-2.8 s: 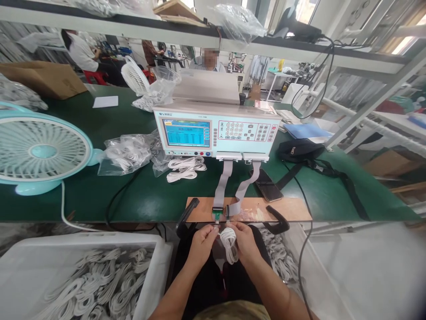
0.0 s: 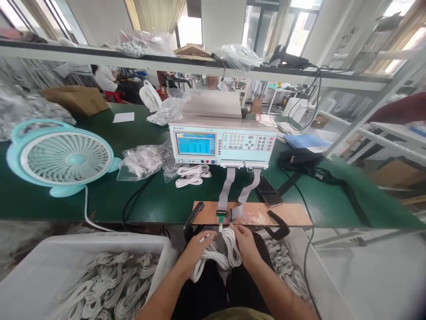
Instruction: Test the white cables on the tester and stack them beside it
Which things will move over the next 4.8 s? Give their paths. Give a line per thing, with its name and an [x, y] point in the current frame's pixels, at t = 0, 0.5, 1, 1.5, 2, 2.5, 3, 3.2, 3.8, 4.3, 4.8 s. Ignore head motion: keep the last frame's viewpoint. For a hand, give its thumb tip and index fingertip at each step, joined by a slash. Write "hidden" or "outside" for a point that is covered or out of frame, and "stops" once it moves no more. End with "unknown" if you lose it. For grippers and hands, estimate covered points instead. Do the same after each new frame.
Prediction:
coiled white cable: [232, 246] [239, 261] hidden hidden hidden hidden hidden hidden hidden hidden hidden
coiled white cable: [216, 257] [230, 266] [241, 270] [235, 254] [231, 247] [233, 245] [233, 245] [233, 246] [231, 245] [231, 246] [232, 252]
coiled white cable: [198, 268] [216, 274] [232, 288] [217, 282] [212, 275] [212, 265] [220, 265] [222, 265] [222, 264] [218, 260] [222, 267]
left hand: [214, 235]/[217, 236] [228, 236]/[229, 246] [238, 246]/[243, 253] [232, 241]/[233, 248] [227, 239]/[229, 242] [224, 230]/[224, 239] [223, 229]/[227, 234] [223, 229]/[227, 232] [225, 229]/[228, 233] [224, 224]/[225, 235] [226, 228]/[227, 236]
right hand: [231, 225]/[229, 231] [238, 238]/[241, 248] [242, 264]/[241, 265] [239, 236]/[234, 239] [233, 229]/[230, 234] [232, 225]/[229, 229] [231, 225]/[227, 227] [232, 225]/[227, 227] [232, 225]/[228, 230] [231, 226]/[227, 230] [230, 230]/[231, 239]

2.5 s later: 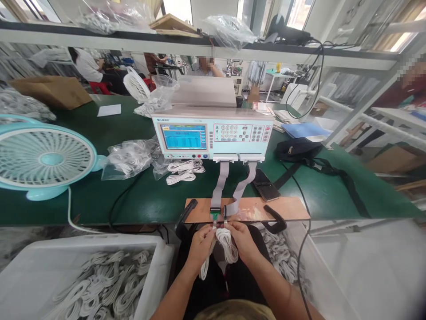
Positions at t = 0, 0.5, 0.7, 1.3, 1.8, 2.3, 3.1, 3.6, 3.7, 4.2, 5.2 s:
coiled white cable: [204, 266] [213, 265] [216, 265] [215, 264] [211, 260] [215, 268] [230, 254] [227, 245] [225, 243] [222, 242] [219, 244]
left hand: [217, 228]/[217, 238] [217, 228]/[220, 232] [217, 227]/[221, 230] [218, 227]/[222, 231] [217, 223]/[218, 234] [219, 227]/[221, 235] [234, 252]/[235, 244] [225, 234]/[226, 236] [222, 233]/[224, 234] [218, 231]/[220, 237] [216, 228]/[218, 238]
right hand: [225, 223]/[222, 227] [224, 224]/[221, 226] [225, 223]/[220, 225] [225, 224]/[221, 228] [224, 224]/[220, 228] [223, 230]/[224, 238] [237, 254]/[233, 254] [231, 230]/[229, 235] [228, 228]/[227, 235] [226, 227]/[226, 234] [224, 226]/[223, 230]

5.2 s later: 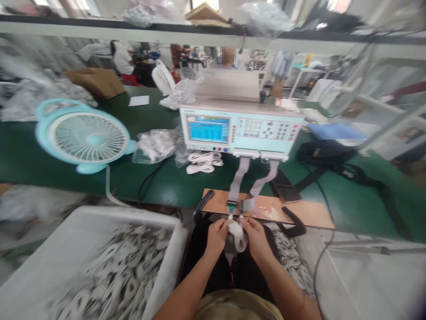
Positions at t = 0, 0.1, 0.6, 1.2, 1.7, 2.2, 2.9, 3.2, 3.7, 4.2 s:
coiled white cable: [237, 236] [241, 233] [239, 233] [237, 233] [239, 234] [244, 252] hidden hidden hidden hidden
coiled white cable: hidden hidden hidden hidden [185, 276] [223, 272] [241, 290] [236, 257] [242, 249] [240, 238]
coiled white cable: hidden hidden hidden hidden [205, 257] [235, 243] [235, 232] [226, 231] [234, 253] [232, 245]
left hand: [234, 219]/[236, 229] [219, 223]/[223, 229] outside unknown
right hand: [243, 219]/[242, 223] [242, 220]/[241, 220] [241, 219]/[241, 217] [239, 219]/[240, 219] [243, 218]/[240, 223] [245, 228]/[248, 237] [240, 260]/[241, 261] [243, 260]/[243, 266] [246, 229]/[244, 235] [245, 221]/[243, 227]

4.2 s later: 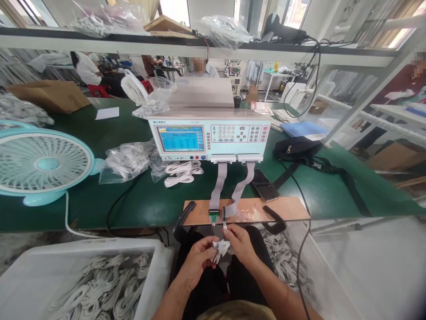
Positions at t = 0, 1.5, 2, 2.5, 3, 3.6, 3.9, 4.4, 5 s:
coiled white cable: [222, 249] [223, 248] [224, 251] [224, 250] [249, 268] hidden hidden hidden hidden
coiled white cable: [214, 259] hidden hidden hidden [220, 251] [230, 259] [222, 273] [218, 277] [223, 247]
left hand: [217, 247]/[219, 240] [215, 228]/[217, 238] [216, 227]/[218, 236] [215, 224]/[216, 235] [220, 246]/[222, 252] [233, 298]/[245, 299] [219, 271]/[220, 266] [222, 257]/[219, 262] [220, 236]/[218, 236]
right hand: [225, 230]/[224, 237] [223, 226]/[222, 233] [222, 227]/[223, 235] [222, 228]/[224, 235] [244, 242]/[249, 251] [233, 249]/[229, 254] [225, 273]/[225, 270] [223, 275]/[222, 269] [226, 231]/[227, 237]

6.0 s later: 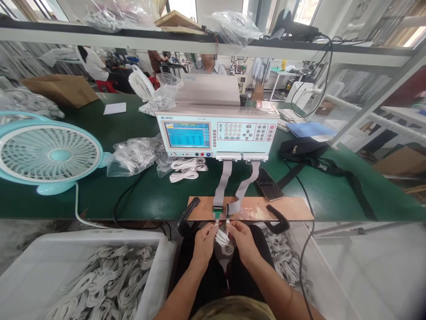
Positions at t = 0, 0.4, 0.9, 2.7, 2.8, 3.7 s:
coiled white cable: [224, 242] [220, 241] [222, 240] [223, 241] [223, 240] [279, 244]
bunch of coiled white cables: hidden hidden hidden hidden [170, 293] [226, 275]
left hand: [219, 225]/[222, 232] [218, 226]/[223, 229] [113, 276]/[114, 271] unknown
right hand: [228, 224]/[230, 232] [227, 225]/[228, 231] [226, 226]/[227, 226] [229, 222]/[227, 230] [229, 222]/[226, 229] [274, 245]/[275, 240]

